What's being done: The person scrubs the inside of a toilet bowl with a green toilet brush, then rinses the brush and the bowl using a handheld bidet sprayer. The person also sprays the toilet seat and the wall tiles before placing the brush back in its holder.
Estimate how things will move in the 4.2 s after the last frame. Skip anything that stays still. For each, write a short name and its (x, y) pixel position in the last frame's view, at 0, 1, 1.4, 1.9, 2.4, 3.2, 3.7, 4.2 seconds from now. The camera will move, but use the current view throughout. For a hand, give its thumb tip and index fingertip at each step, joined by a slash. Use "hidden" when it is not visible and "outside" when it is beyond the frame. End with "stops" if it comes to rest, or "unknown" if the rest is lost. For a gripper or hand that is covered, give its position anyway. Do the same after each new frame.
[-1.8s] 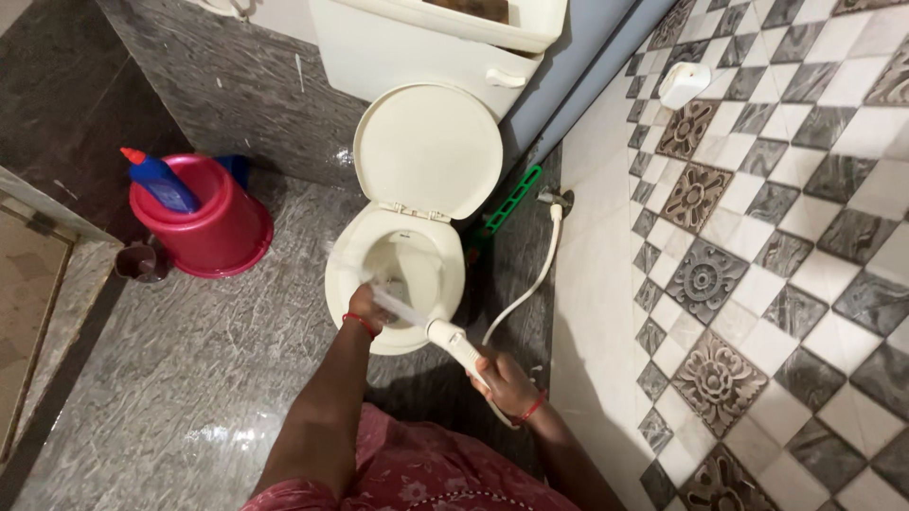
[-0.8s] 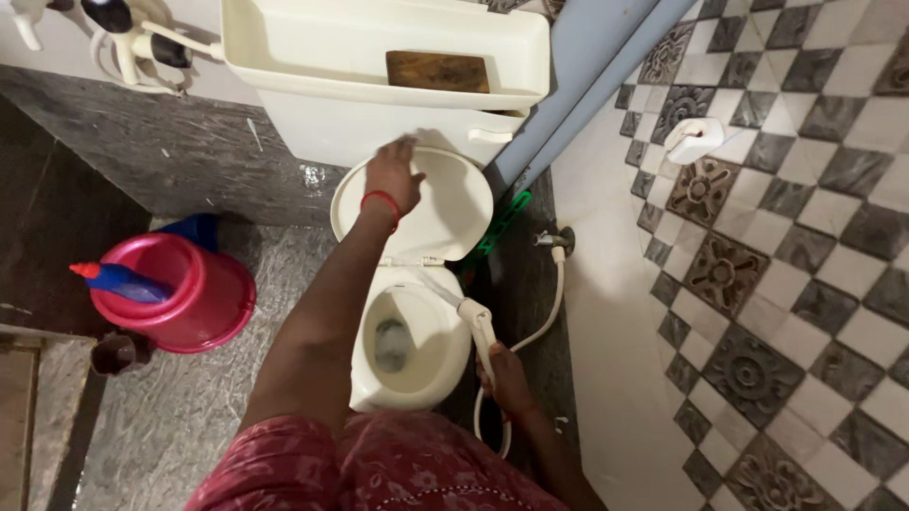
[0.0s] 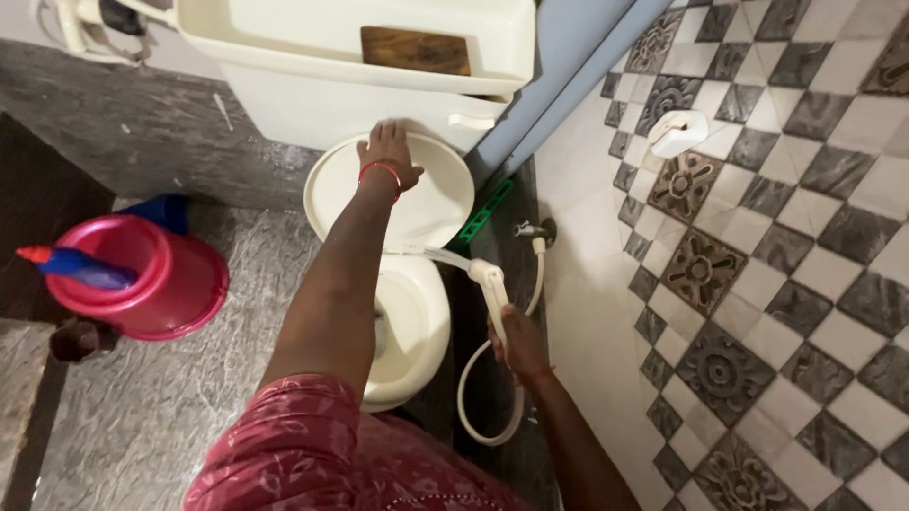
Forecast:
white handheld bidet sprayer: (494, 295) (481, 378) (491, 391) (557, 327) (575, 286) (576, 316) (543, 295) (392, 413)
oval cream toilet lid: (391, 196) (395, 313) (396, 311) (396, 275) (385, 219) (392, 193) stops
left hand: (422, 172)/(398, 122) (396, 372)/(410, 349) (405, 369)/(415, 342) (398, 296)/(406, 287) (368, 197)/(331, 183) (372, 245)/(370, 244) (370, 333)/(366, 341) (391, 394)/(399, 395)
right hand: (509, 305)/(492, 326) (501, 371)/(500, 397) (512, 391)/(502, 413) (580, 327)/(542, 324) (586, 301)/(561, 312) (588, 324)/(578, 325) (550, 316)/(529, 319) (399, 428)/(405, 414)

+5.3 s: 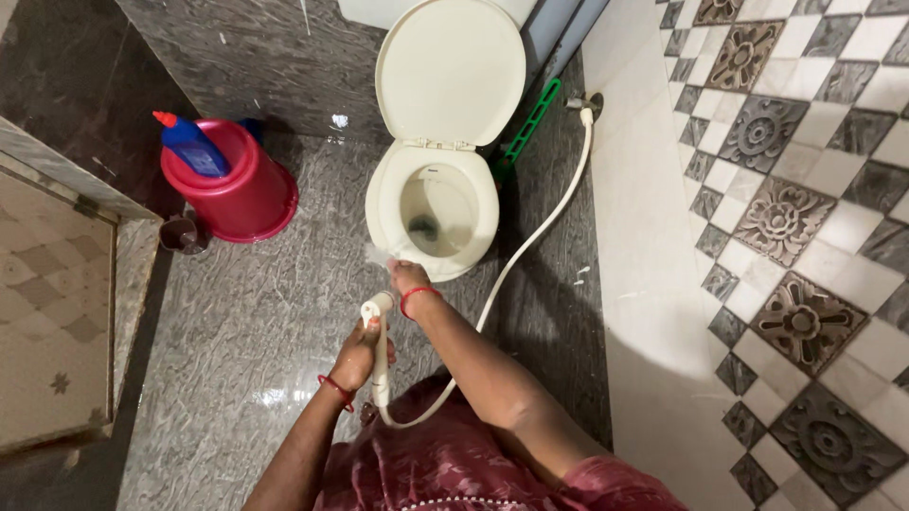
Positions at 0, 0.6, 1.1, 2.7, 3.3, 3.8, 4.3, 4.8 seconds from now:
white handheld bidet sprayer: (378, 343) (398, 357) (354, 292) outside outside outside outside outside
left hand: (374, 318)/(387, 328) (394, 330)/(403, 335) (354, 292)/(362, 295) outside outside outside outside outside
right hand: (388, 260)/(385, 265) (405, 287)/(393, 293) (354, 302)/(349, 286) outside outside outside outside outside

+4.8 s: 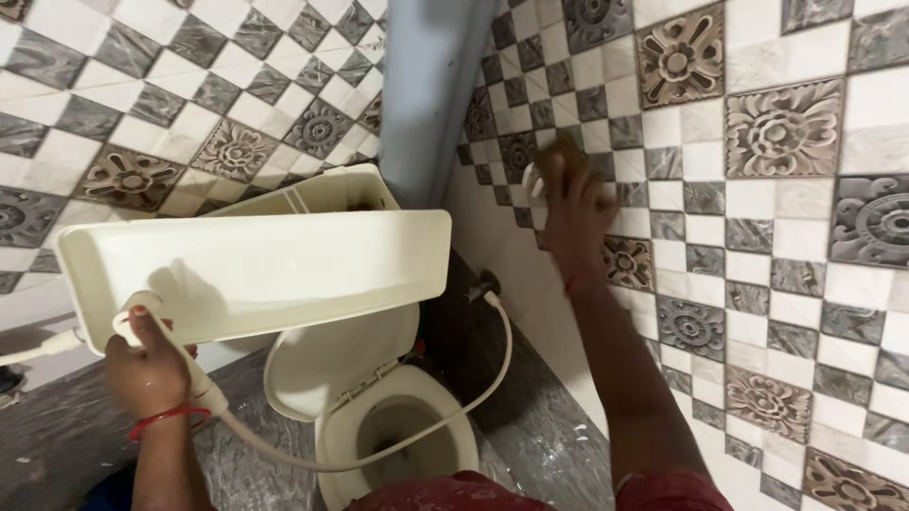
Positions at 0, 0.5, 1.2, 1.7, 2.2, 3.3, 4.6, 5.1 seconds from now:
white handheld bidet sprayer: (161, 345) (134, 335) (158, 318) (384, 271) (451, 239) (404, 226) (488, 239) (467, 235)
wooden scrub brush with green bristles: (568, 173) (553, 168) (562, 164) (568, 152) (576, 141) (567, 204) (600, 202) (573, 169)
rectangular cream cistern lid: (259, 275) (236, 251) (254, 243) (265, 233) (282, 233) (262, 211) (272, 237) (272, 237)
left hand: (137, 307)/(154, 329) (79, 299)/(122, 305) (114, 276)/(139, 286) (395, 232)/(386, 244) (469, 221)/(454, 214) (417, 196)/(407, 201) (501, 225)/(490, 237) (479, 222)/(469, 236)
right hand: (550, 196)/(564, 153) (529, 184)/(552, 149) (537, 181)/(562, 148) (543, 171)/(572, 138) (544, 164)/(583, 132) (535, 212)/(571, 189) (571, 211)/(577, 179) (550, 192)/(560, 156)

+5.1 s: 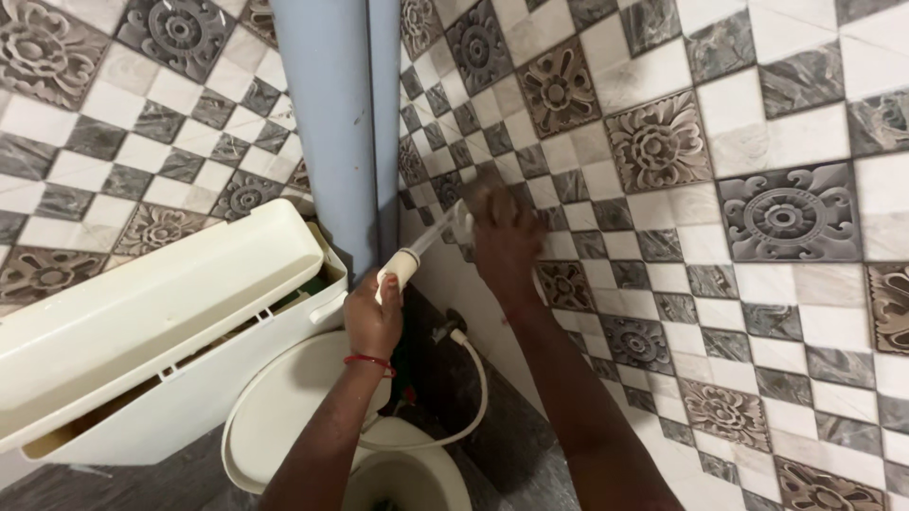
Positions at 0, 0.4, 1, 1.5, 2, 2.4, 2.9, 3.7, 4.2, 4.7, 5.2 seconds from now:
white handheld bidet sprayer: (389, 287) (398, 290) (411, 290) (407, 294) (396, 301) (406, 306) (315, 298) (109, 421) (104, 415) (110, 419) (128, 410)
wooden scrub brush with green bristles: (497, 206) (482, 217) (482, 187) (492, 190) (483, 202) (495, 202) (466, 229) (180, 344) (132, 324) (247, 283) (166, 347)
rectangular cream cistern lid: (142, 319) (142, 319) (142, 319) (142, 319) (142, 319) (142, 319) (142, 319) (109, 342) (104, 340) (134, 342) (154, 334)
left hand: (394, 273)/(397, 286) (401, 275)/(403, 285) (414, 274)/(416, 283) (411, 278)/(411, 281) (399, 285)/(401, 288) (409, 291)/(414, 303) (309, 287)/(325, 296) (90, 400)/(85, 415) (91, 394)/(105, 406) (91, 393)/(112, 405) (114, 383)/(123, 406)
right hand: (479, 230)/(481, 195) (473, 241)/(472, 201) (478, 215)/(475, 177) (484, 220)/(486, 185) (480, 231)/(478, 194) (486, 230)/(488, 193) (450, 248)/(466, 211) (193, 349)/(161, 339) (148, 361)/(105, 360) (259, 316)/(213, 310) (183, 359)/(159, 354)

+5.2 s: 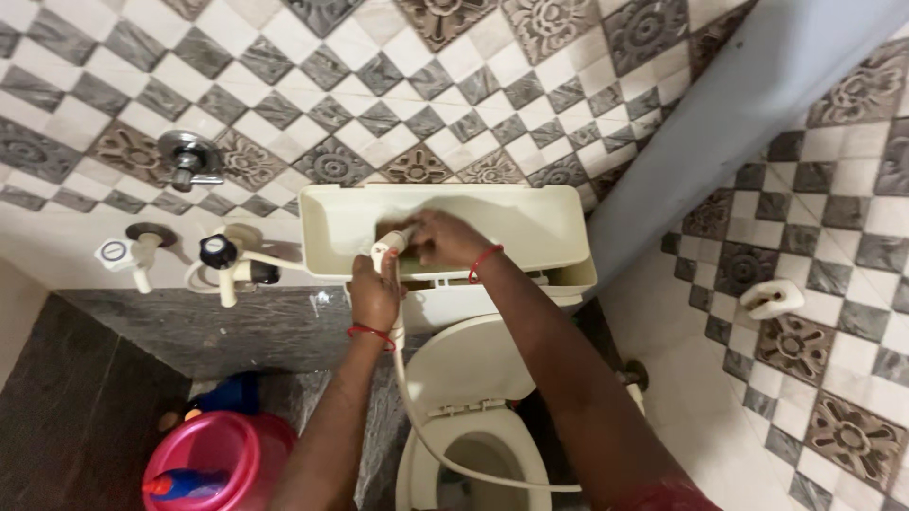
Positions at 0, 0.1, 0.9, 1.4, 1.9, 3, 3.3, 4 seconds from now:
white handheld bidet sprayer: (388, 274) (386, 271) (388, 270) (393, 257) (479, 264) outside (770, 273) (706, 303)
wooden scrub brush with green bristles: (412, 238) (404, 218) (478, 220) (527, 246) stops
rectangular cream cistern lid: (443, 230) (443, 229) (445, 228) (439, 218) (470, 234) stops
left hand: (394, 249)/(383, 268) (393, 249)/(384, 265) (393, 246)/(383, 263) (394, 235)/(396, 242) (465, 238)/(457, 226) (317, 282)/(326, 266) (176, 404)/(199, 367) (208, 465)/(229, 424)
right hand: (421, 255)/(409, 242) (407, 247)/(390, 233) (474, 237)/(461, 212) (449, 255)/(448, 233) (488, 272)/(482, 237) outside outside/(740, 255) (803, 304)/(695, 289)

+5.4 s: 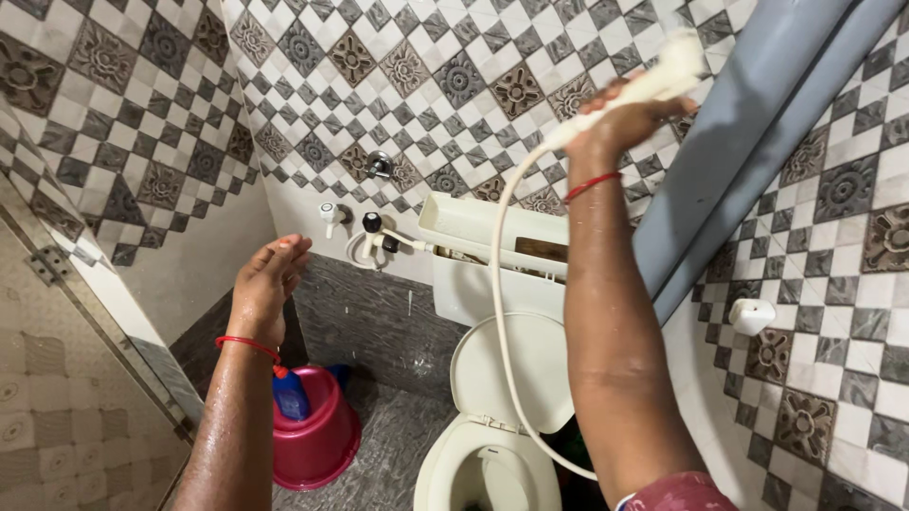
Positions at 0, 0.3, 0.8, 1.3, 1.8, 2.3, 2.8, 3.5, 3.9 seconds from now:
white handheld bidet sprayer: (642, 91) (675, 88) (600, 82) (500, 174) (505, 213) (472, 231) (443, 220) (451, 224) (464, 239)
left hand: (285, 243)/(300, 240) (307, 246)/(321, 243) (320, 245)/(333, 242) (341, 258)/(353, 256) (334, 281)/(348, 279) (315, 290)/(329, 285) (307, 293)/(321, 288) (293, 296)/(309, 290) (314, 299)/(329, 294)
right hand: (693, 107)/(634, 80) (723, 108)/(665, 78) (650, 91)/(585, 74) (529, 145)/(493, 182) (532, 189)/(500, 220) (490, 208)/(469, 243) (452, 208)/(440, 236) (460, 212)/(450, 228) (473, 228)/(462, 245)

